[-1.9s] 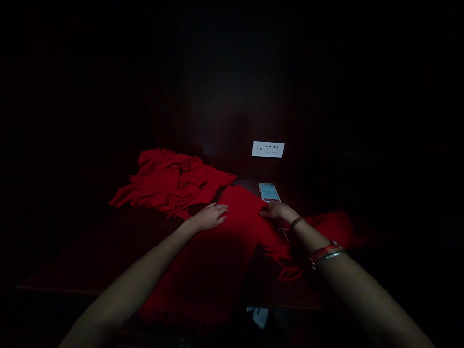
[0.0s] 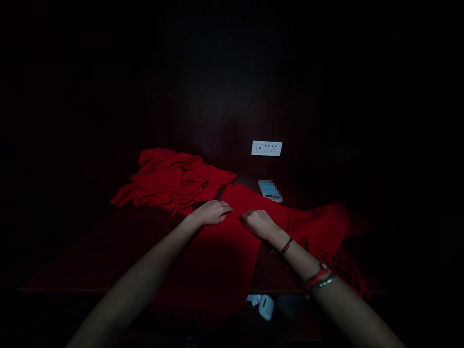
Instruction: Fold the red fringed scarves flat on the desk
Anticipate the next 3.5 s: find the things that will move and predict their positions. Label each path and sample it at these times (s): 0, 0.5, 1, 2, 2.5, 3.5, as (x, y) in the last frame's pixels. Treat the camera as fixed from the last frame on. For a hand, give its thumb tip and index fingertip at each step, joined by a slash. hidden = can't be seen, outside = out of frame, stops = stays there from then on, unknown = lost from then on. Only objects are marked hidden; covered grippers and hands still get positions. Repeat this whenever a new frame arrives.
left hand: (225, 214)/(233, 213) (227, 210)/(228, 212) (220, 209)/(222, 214) (227, 208)/(231, 209) (229, 216)/(230, 204) (230, 220)/(235, 207)
right hand: (245, 219)/(244, 220) (249, 218)/(247, 220) (249, 223)/(245, 223) (248, 223)/(244, 215) (238, 211)/(238, 201) (246, 213)/(254, 205)

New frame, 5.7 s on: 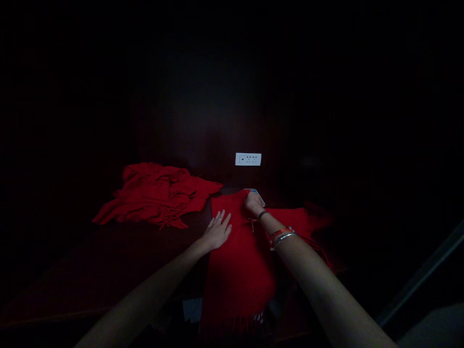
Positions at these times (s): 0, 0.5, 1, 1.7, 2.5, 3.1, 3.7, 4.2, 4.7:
folded red fringed scarf: (238, 251) (318, 246) (299, 243) (264, 257) (261, 257) (278, 253) (292, 256) (264, 262) (262, 256)
red scarf with long fringe: (296, 220) (296, 220) (273, 224) (203, 229) (197, 230) stops
left hand: (231, 226)/(230, 214) (248, 213)/(248, 209) (260, 216)/(260, 210) (203, 217)/(201, 212) (227, 236)/(221, 223) (224, 242)/(234, 234) (244, 254)/(243, 236) (223, 246)/(217, 228) (227, 237)/(214, 217)
right hand: (247, 200)/(247, 199) (320, 190)/(319, 190) (309, 198)/(308, 198) (265, 213)/(265, 213) (229, 229)/(232, 223) (284, 205)/(279, 205) (298, 202)/(295, 200) (222, 217)/(223, 213) (261, 225)/(263, 212)

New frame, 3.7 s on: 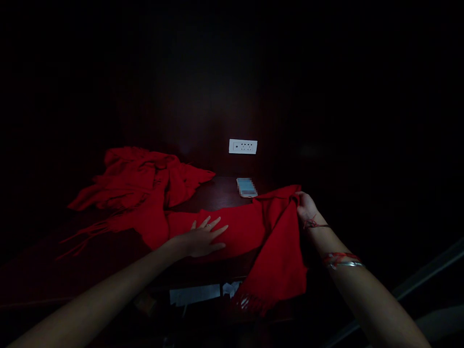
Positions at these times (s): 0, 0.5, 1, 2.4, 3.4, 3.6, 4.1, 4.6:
folded red fringed scarf: (279, 249) (250, 253) (249, 248) stops
left hand: (227, 246)/(229, 227) (206, 236)/(202, 217) (212, 227)/(201, 206) (224, 231)/(229, 230) (229, 218)/(235, 222) (224, 218)/(235, 222) (232, 218)/(227, 204) (227, 216)/(217, 205)
right hand: (291, 193)/(288, 191) (209, 207)/(211, 203) (250, 216)/(254, 203) (270, 231)/(263, 216) (257, 228)/(246, 222) (262, 231)/(246, 225) (237, 212)/(238, 200) (235, 210)/(238, 202)

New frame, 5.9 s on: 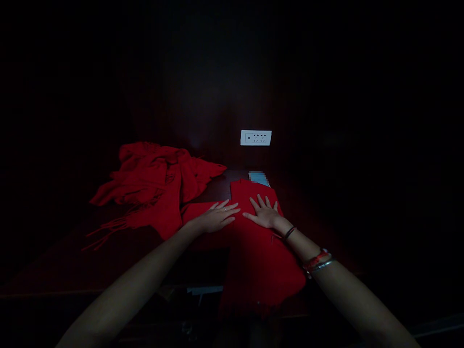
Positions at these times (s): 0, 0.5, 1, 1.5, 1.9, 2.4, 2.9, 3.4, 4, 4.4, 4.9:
red scarf with long fringe: (188, 217) (188, 217) (188, 217) (188, 217) (188, 217) (188, 217) (196, 222) (201, 208) (195, 219) (190, 217) (190, 217)
right hand: (244, 212)/(250, 198) (256, 222)/(259, 208) (248, 212)/(246, 201) (251, 208)/(257, 195) (246, 209)/(249, 198) (249, 203)/(248, 194) (258, 192)/(254, 189) (245, 210)/(243, 195) (249, 210)/(251, 198) (272, 201)/(277, 191) (275, 198)/(281, 187)

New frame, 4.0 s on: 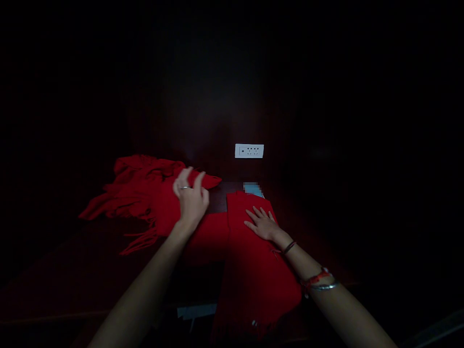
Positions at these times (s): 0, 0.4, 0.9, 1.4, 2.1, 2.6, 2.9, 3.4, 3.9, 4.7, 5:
folded red fringed scarf: (257, 256) (256, 256) (258, 256) (256, 255) (259, 254) (254, 250) (256, 252) (252, 247) (253, 245) (261, 256) (248, 256)
left hand: (204, 190)/(204, 176) (235, 222)/(232, 210) (236, 225)/(231, 211) (238, 222)/(232, 204) (237, 227)/(220, 208) (237, 227)/(219, 211) (238, 228)/(221, 212) (239, 229)/(225, 213) (238, 229)/(226, 209) (231, 234)/(229, 218) (236, 222)/(231, 210)
right hand: (245, 221)/(246, 209) (266, 211)/(271, 201) (269, 208)/(275, 198) (267, 204)/(273, 196) (253, 197)/(252, 191) (235, 192)/(234, 192) (240, 188)/(238, 188) (234, 189)/(232, 186) (234, 185)/(234, 184) (256, 217)/(259, 208) (257, 203)/(257, 201)

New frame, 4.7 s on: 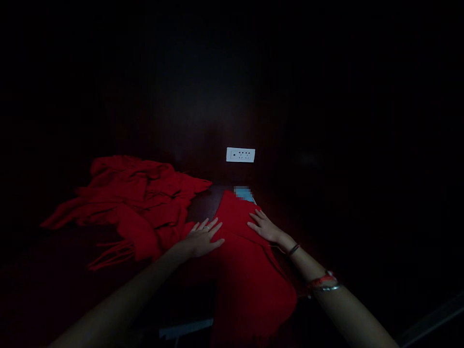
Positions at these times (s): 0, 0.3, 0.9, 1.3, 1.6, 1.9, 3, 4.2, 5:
folded red fringed scarf: (252, 263) (239, 264) (238, 259) (240, 259) (240, 259) (241, 264) (249, 264) stops
red scarf with long fringe: (167, 240) (167, 240) (167, 240) (167, 240) (167, 240) (167, 240) (167, 240) (167, 240) (156, 254)
left hand: (221, 241)/(219, 224) (227, 228)/(222, 215) (232, 230)/(225, 216) (233, 230)/(224, 215) (233, 230)/(224, 216) (231, 227)/(228, 213) (220, 230)/(222, 210) (219, 229)/(215, 210) unknown
right hand: (248, 223)/(250, 213) (249, 208)/(249, 206) (244, 202)/(244, 204) (237, 206)/(236, 198) (237, 228)/(236, 216) (252, 234)/(251, 223) (270, 245)/(268, 242) (269, 245)/(265, 245) unknown

